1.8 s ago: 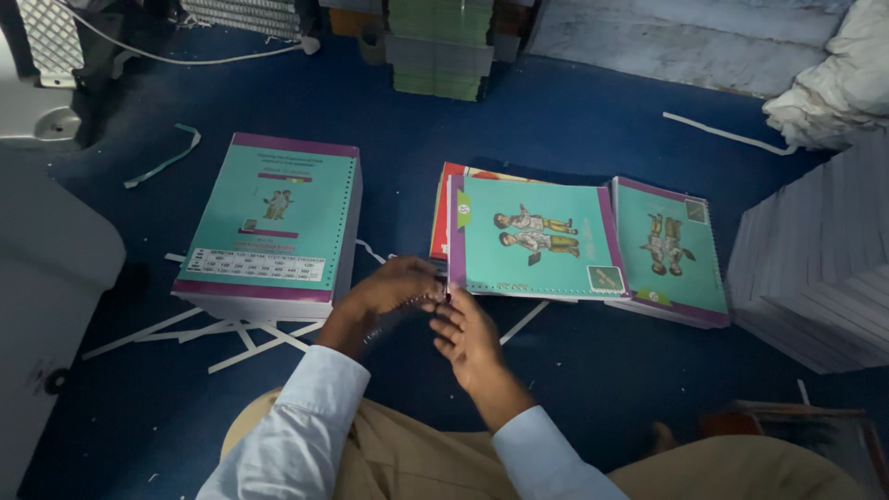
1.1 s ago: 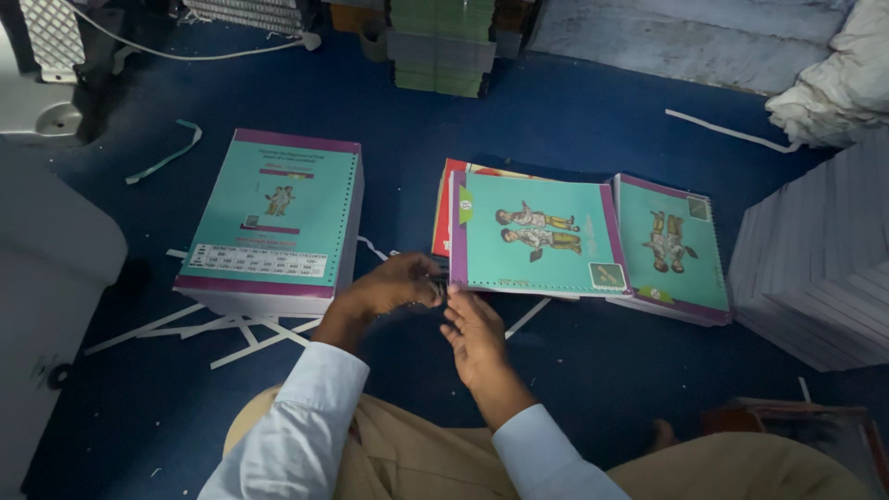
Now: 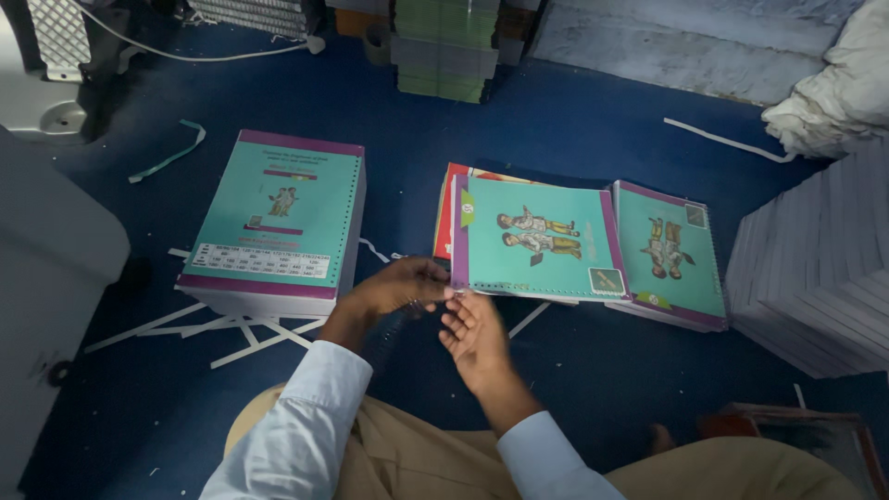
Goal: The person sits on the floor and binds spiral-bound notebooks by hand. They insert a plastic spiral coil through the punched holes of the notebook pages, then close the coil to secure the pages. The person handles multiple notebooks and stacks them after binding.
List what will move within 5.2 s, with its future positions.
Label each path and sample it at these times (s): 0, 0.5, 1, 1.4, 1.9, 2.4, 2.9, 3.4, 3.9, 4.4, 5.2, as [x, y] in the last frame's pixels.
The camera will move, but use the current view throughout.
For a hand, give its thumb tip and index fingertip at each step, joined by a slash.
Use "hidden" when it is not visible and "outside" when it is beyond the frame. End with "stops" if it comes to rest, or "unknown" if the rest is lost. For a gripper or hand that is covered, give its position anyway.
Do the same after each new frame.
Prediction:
left hand: [449, 292]/[447, 282] [446, 286]/[448, 279] [447, 284]/[444, 276] [441, 296]/[448, 269] [445, 295]/[446, 275] [449, 267]/[455, 279] [456, 277]/[460, 281] [457, 274]/[459, 281] [457, 275]/[459, 283] [453, 282]/[455, 276] [442, 298]/[449, 273]
right hand: [468, 293]/[457, 298] [462, 286]/[451, 295] [461, 286]/[447, 289] [464, 283]/[451, 293] [461, 278]/[455, 297] [463, 277]/[456, 296] [465, 280]/[455, 293] [466, 284]/[455, 295] [465, 291]/[454, 295] [463, 275]/[452, 303] [461, 285]/[461, 288]

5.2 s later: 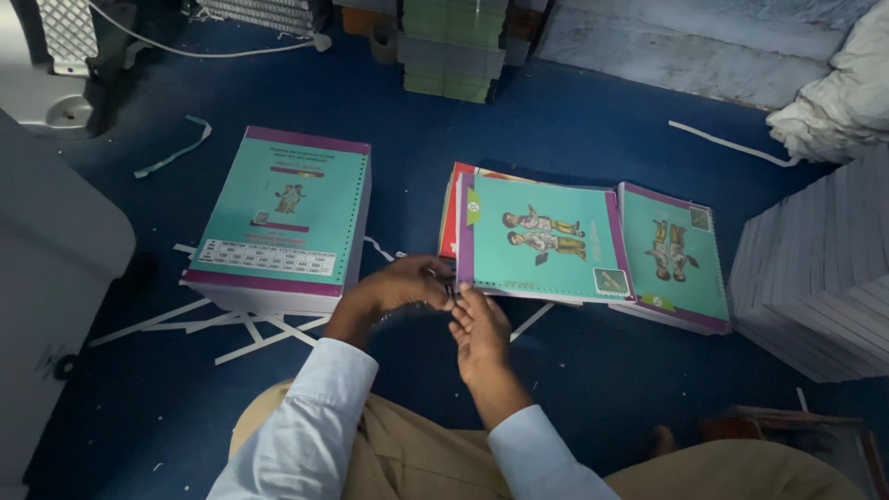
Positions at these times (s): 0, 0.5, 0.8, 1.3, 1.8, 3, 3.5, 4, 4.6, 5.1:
clear plastic spiral coil: [411, 306] [414, 302] [411, 307] [409, 310] [421, 304] [431, 305] [430, 305] [432, 304] [427, 304] [413, 302]
left hand: [447, 299]/[454, 275] [447, 277]/[449, 288] [451, 298]/[450, 289] [447, 301]/[449, 289] [459, 265]/[464, 281] [471, 275]/[470, 290] [474, 277]/[474, 287] [471, 270]/[472, 287] [469, 275]/[469, 282] [453, 286]/[454, 270]

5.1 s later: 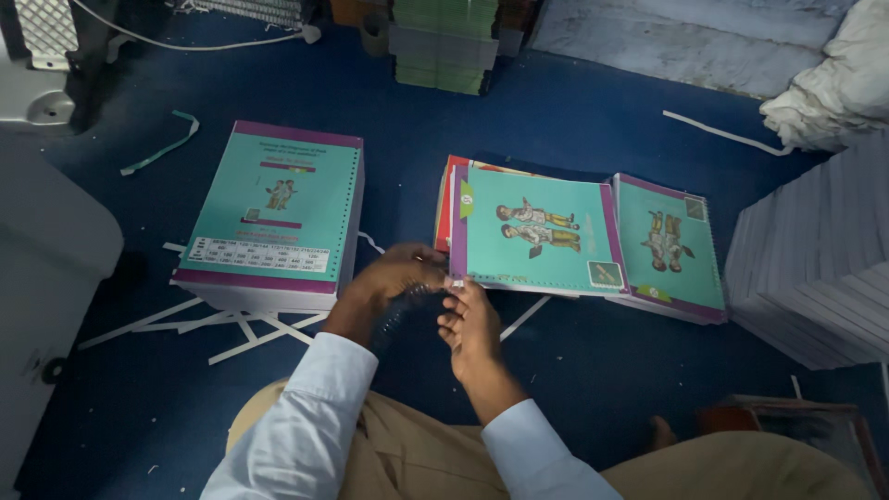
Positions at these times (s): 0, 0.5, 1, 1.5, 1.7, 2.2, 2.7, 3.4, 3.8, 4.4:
left hand: [447, 279]/[448, 263] [449, 268]/[449, 260] [441, 286]/[444, 263] [448, 279]/[449, 270] [449, 289]/[457, 276] [448, 270]/[445, 281] [445, 272]/[445, 273] [445, 291]/[444, 270] [446, 297]/[445, 262] [447, 288]/[448, 266]

